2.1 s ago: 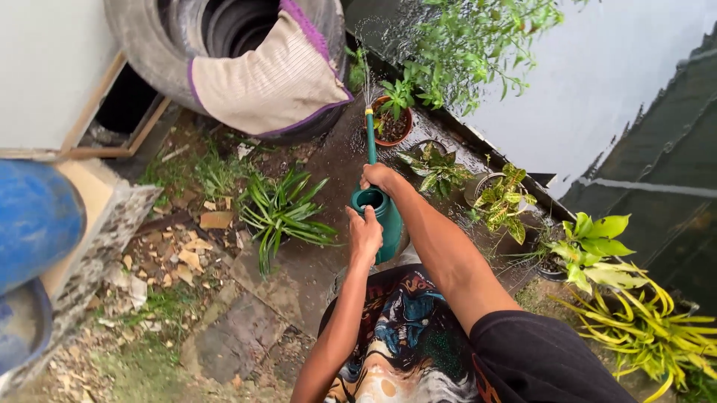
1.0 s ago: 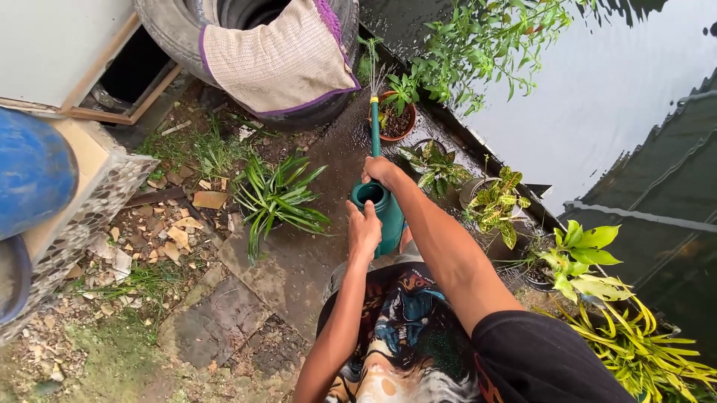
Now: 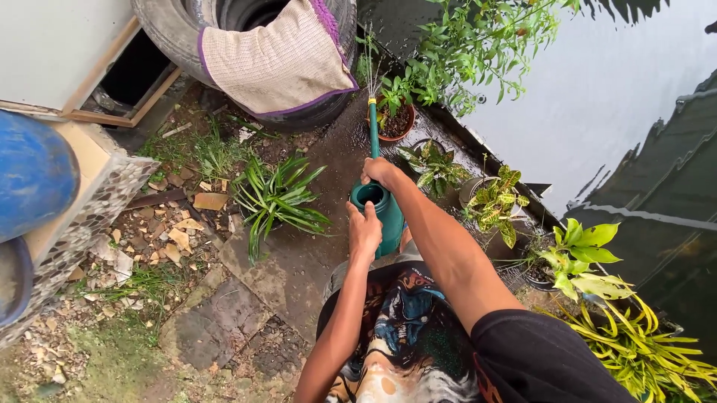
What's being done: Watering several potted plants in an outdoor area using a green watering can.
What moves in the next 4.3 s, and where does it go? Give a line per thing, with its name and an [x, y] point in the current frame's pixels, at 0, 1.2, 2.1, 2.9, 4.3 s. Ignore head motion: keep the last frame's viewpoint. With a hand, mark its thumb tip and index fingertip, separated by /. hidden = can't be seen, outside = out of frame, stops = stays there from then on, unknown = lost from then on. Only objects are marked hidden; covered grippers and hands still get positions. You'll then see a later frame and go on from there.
green watering can: [376, 205] [375, 208] [379, 203] [414, 210] [429, 226]
left hand: [367, 205]/[349, 207] [366, 207]/[348, 210] [369, 202]/[353, 205] [412, 206]/[392, 202] [435, 228]/[414, 224]
right hand: [363, 161]/[358, 178] [361, 168]/[358, 181] [368, 159]/[360, 178] [418, 169]/[403, 184] [422, 181]/[412, 195]

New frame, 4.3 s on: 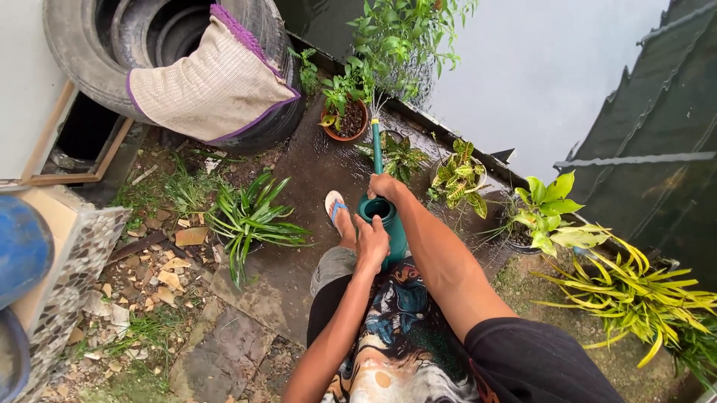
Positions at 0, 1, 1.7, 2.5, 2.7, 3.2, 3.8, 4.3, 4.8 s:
green watering can: [381, 217] [389, 211] [357, 168] [357, 109] [372, 98] [379, 102] [383, 113] [395, 129] [345, 158]
left hand: [373, 218]/[358, 218] [382, 219]/[363, 215] [343, 168]/[328, 166] [327, 113]/[317, 93] [358, 84]/[341, 72] [365, 92]/[346, 87] [373, 111]/[349, 101] [387, 124]/[364, 114] [333, 150]/[311, 149]
right hand: [372, 175]/[366, 191] [380, 162]/[374, 178] [351, 116]/[343, 138] [384, 65]/[371, 77] [396, 50]/[384, 62] [380, 61]/[372, 69] [385, 69]/[373, 79] [398, 84]/[387, 95] [340, 123]/[333, 132]

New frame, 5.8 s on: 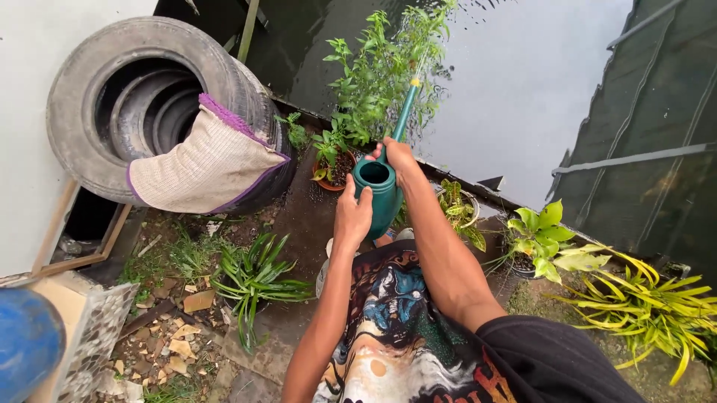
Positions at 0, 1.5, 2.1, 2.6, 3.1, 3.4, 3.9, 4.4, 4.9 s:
green watering can: [379, 184] [348, 215] [371, 205] [346, 213] [363, 190] [363, 197] [355, 202] [361, 200] [366, 208]
left hand: [366, 190]/[348, 176] [333, 219]/[316, 210] [357, 209]/[342, 197] [333, 219]/[317, 208] [353, 196]/[334, 191] [353, 208]/[336, 199] [344, 210]/[330, 206] [349, 206]/[331, 201] [351, 211]/[337, 205]
right hand: [385, 137]/[374, 147] [348, 174]/[341, 182] [375, 165]/[367, 172] [351, 171]/[341, 180] [375, 144]/[363, 154] [364, 148]/[355, 161] [358, 153]/[350, 165] [362, 151]/[355, 163] [369, 159]/[361, 170]

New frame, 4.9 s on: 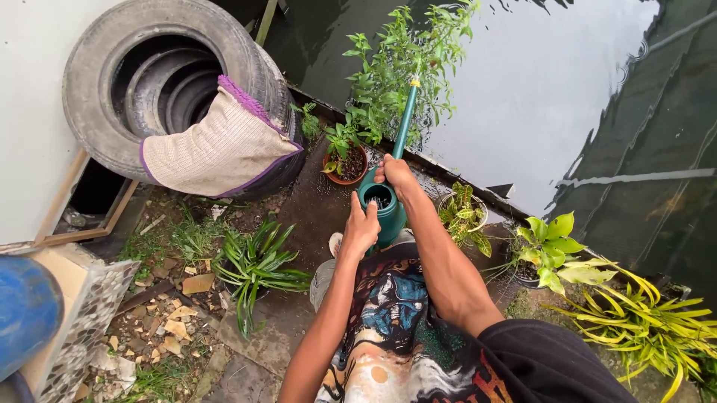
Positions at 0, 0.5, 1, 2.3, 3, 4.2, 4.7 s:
green watering can: [382, 203] [392, 200] [377, 211] [344, 248] [353, 267] [316, 362] [334, 349]
left hand: [370, 204]/[354, 198] [381, 201]/[366, 193] [366, 210]/[351, 205] [326, 249]/[313, 248] [336, 271]/[324, 266] [293, 395]/[281, 378] [314, 374]/[301, 359]
right hand: [387, 154]/[378, 165] [401, 153]/[391, 162] [378, 168]/[370, 176] [330, 209]/[328, 220] [346, 228]/[349, 232] [313, 300]/[308, 311] [332, 292]/[327, 303]

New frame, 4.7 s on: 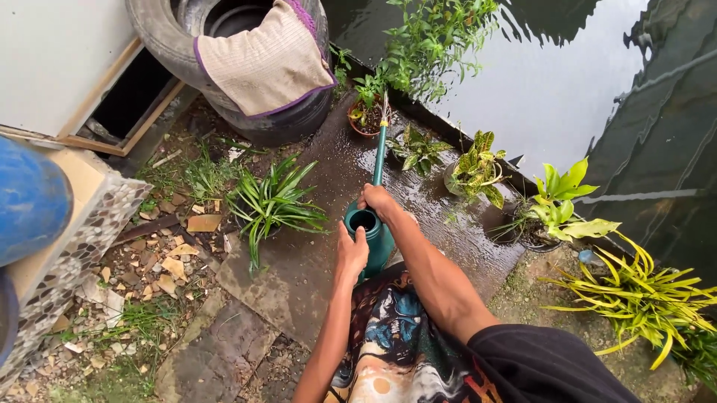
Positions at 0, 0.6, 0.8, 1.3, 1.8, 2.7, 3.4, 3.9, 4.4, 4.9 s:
green watering can: [367, 228] [390, 201] [396, 194] [473, 77] [447, 103] [475, 85] [428, 136] [449, 107] [471, 96] [451, 116]
left hand: [356, 228]/[339, 225] [384, 200]/[363, 194] [393, 188]/[371, 182] [493, 50]/[460, 52] [467, 63]/[432, 76] [502, 57]/[465, 60] [441, 108]/[410, 119] [466, 83]/[431, 90] [495, 71]/[459, 72] [465, 88]/[434, 94]
right hand: [366, 184]/[360, 196] [393, 155]/[384, 166] [397, 152]/[389, 162] [474, 45]/[464, 53] [428, 85]/[424, 96] [472, 55]/[463, 64] [415, 109]/[408, 119] [437, 73]/[429, 84] [466, 65]/[457, 75] [442, 87]/[435, 97]

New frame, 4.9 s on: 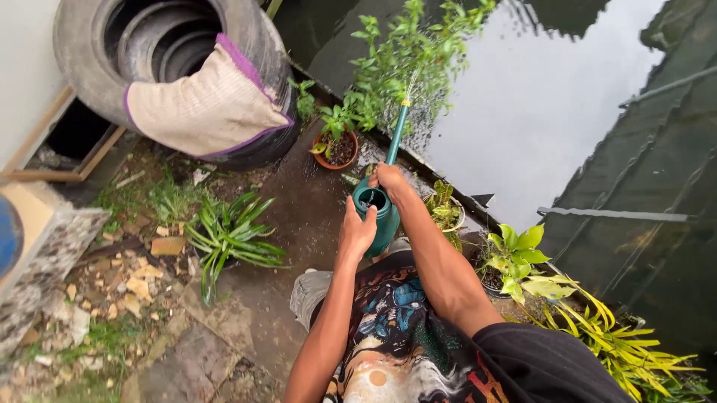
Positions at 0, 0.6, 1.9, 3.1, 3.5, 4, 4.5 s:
green watering can: [376, 209] [354, 220] [352, 230] [322, 255] [322, 254] stops
left hand: [372, 207]/[348, 199] [347, 215]/[326, 211] [336, 230]/[323, 226] [298, 264]/[288, 261] [296, 265]/[286, 262] stops
right hand: [380, 164]/[373, 172] [354, 177]/[347, 188] [349, 186]/[343, 198] [311, 209]/[308, 223] [310, 210]/[308, 222] stops

